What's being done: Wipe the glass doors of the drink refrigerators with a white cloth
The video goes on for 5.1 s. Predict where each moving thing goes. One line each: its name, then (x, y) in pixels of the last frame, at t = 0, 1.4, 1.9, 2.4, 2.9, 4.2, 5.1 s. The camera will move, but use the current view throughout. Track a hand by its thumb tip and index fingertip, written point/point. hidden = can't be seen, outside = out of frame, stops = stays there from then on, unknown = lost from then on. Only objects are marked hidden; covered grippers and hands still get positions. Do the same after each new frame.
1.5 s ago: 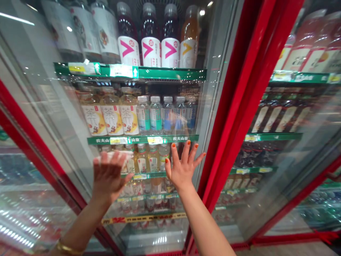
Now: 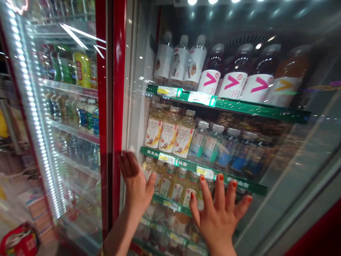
white cloth: (132, 154) (146, 150) (146, 132) (167, 140) (190, 146) (233, 141) (140, 165)
left hand: (157, 177)/(134, 158) (161, 164)/(147, 143) (163, 158)/(148, 133) (177, 167)/(168, 142) (190, 168)/(189, 142) (230, 169)/(240, 145) (160, 184)/(143, 168)
right hand: (193, 192)/(202, 179) (195, 191)/(203, 179) (195, 190)/(203, 179) (193, 191)/(203, 180) (212, 164)/(222, 138) (242, 201)/(283, 196) (248, 206)/(282, 196)

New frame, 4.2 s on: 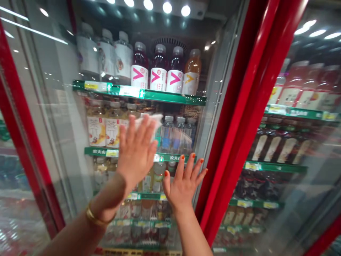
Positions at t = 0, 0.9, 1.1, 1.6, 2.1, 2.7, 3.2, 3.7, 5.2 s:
white cloth: (149, 124) (67, 163) (130, 171) (110, 176) (132, 178) (142, 190) (140, 178) (139, 190) (79, 200)
left hand: (151, 147)/(152, 126) (98, 176)/(70, 165) (138, 192)/(120, 171) (127, 193)/(106, 173) (138, 196)/(122, 176) (150, 200)/(139, 179) (144, 186)/(142, 169) (142, 196)/(143, 182) (101, 197)/(80, 185)
right hand: (168, 169)/(181, 156) (171, 171)/(183, 157) (171, 172)/(184, 157) (171, 172)/(185, 157) (170, 172)/(184, 157) (172, 191)/(178, 179) (171, 193)/(176, 181) (171, 193)/(176, 181) (168, 196)/(178, 183)

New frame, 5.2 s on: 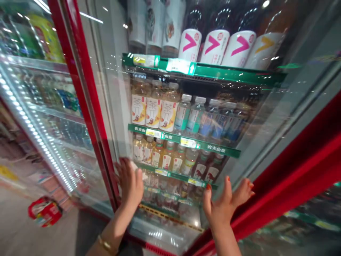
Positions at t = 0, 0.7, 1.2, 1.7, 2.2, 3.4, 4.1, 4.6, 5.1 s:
white cloth: (132, 166) (146, 144) (170, 156) (171, 156) (168, 149) (116, 140) (147, 151) (152, 148) (157, 158)
left hand: (146, 168)/(133, 155) (156, 162)/(139, 144) (171, 174)/(162, 155) (169, 171)/(164, 154) (169, 166)/(161, 147) (137, 153)/(118, 141) (157, 162)/(144, 145) (160, 157)/(153, 141) (167, 163)/(159, 148)
right hand: (207, 183)/(226, 175) (184, 168)/(192, 155) (187, 168)/(192, 155) (187, 168)/(192, 155) (186, 168)/(191, 155) (184, 167)/(192, 156) (186, 167)/(192, 156) (186, 170)/(191, 157) (193, 166)/(196, 153)

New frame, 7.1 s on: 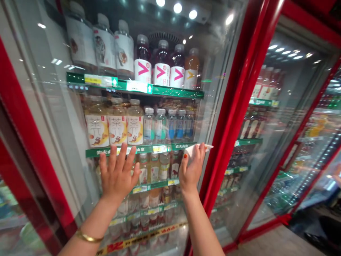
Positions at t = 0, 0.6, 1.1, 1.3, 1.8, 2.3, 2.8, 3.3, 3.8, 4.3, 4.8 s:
white cloth: (196, 151) (166, 148) (173, 157) (191, 143) (189, 143) (184, 149) (176, 152) (213, 148) (220, 144) (197, 144) (178, 136)
left hand: (136, 163)/(133, 149) (137, 163)/(134, 150) (137, 163)/(134, 149) (137, 163)/(134, 149) (137, 163)/(134, 149) (137, 163)/(134, 149) (137, 164)/(133, 149) (137, 163)/(133, 149) (137, 163)/(133, 149) (137, 163)/(134, 149) (137, 157)/(132, 141)
right hand: (181, 159)/(193, 147) (165, 159)/(172, 144) (165, 160)/(181, 146) (169, 149)/(190, 137) (170, 151)/(185, 137) (164, 160)/(175, 145) (177, 160)/(180, 144) (216, 149)/(223, 148) (217, 145)/(227, 134) (185, 148)/(200, 134) (168, 146)/(187, 130)

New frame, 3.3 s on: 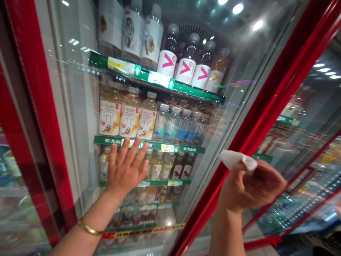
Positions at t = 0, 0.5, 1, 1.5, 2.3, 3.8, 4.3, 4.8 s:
white cloth: (237, 161) (245, 158) (213, 151) (195, 138) (211, 145) (202, 140) (206, 142) (202, 159)
left hand: (146, 159)/(148, 144) (147, 159)/(148, 144) (147, 159)/(148, 145) (148, 153)/(149, 136) (141, 160)/(137, 140) (135, 163)/(134, 142) (135, 162)/(135, 142) (136, 159)/(136, 143)
right hand: (241, 162)/(250, 163) (241, 158)/(257, 148) (198, 152)/(218, 142) (181, 147)/(207, 135) (187, 145)/(210, 132) (186, 141)/(205, 125) (197, 142)/(211, 126) (192, 158)/(204, 145)

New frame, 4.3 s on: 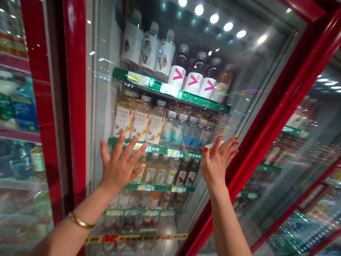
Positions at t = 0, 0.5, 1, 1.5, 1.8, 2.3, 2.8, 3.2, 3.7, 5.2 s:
white cloth: (212, 149) (207, 165) (190, 157) (169, 143) (148, 163) (153, 165) (158, 168) (162, 170) (172, 165) hidden
left hand: (144, 164)/(146, 145) (145, 162)/(146, 146) (135, 174)/(128, 160) (133, 182)/(119, 173) (126, 183)/(119, 171) (123, 185)/(117, 170) (131, 167)/(125, 152) (132, 165)/(130, 150) (145, 161)/(146, 146) (167, 161)/(176, 147)
right hand: (202, 148)/(216, 134) (197, 164)/(209, 152) (175, 161)/(183, 148) (157, 149)/(157, 131) (138, 170)/(125, 157) (144, 169)/(135, 156) (152, 170)/(154, 156) (156, 170)/(163, 157) (169, 165)/(183, 153) (180, 171)/(186, 159)

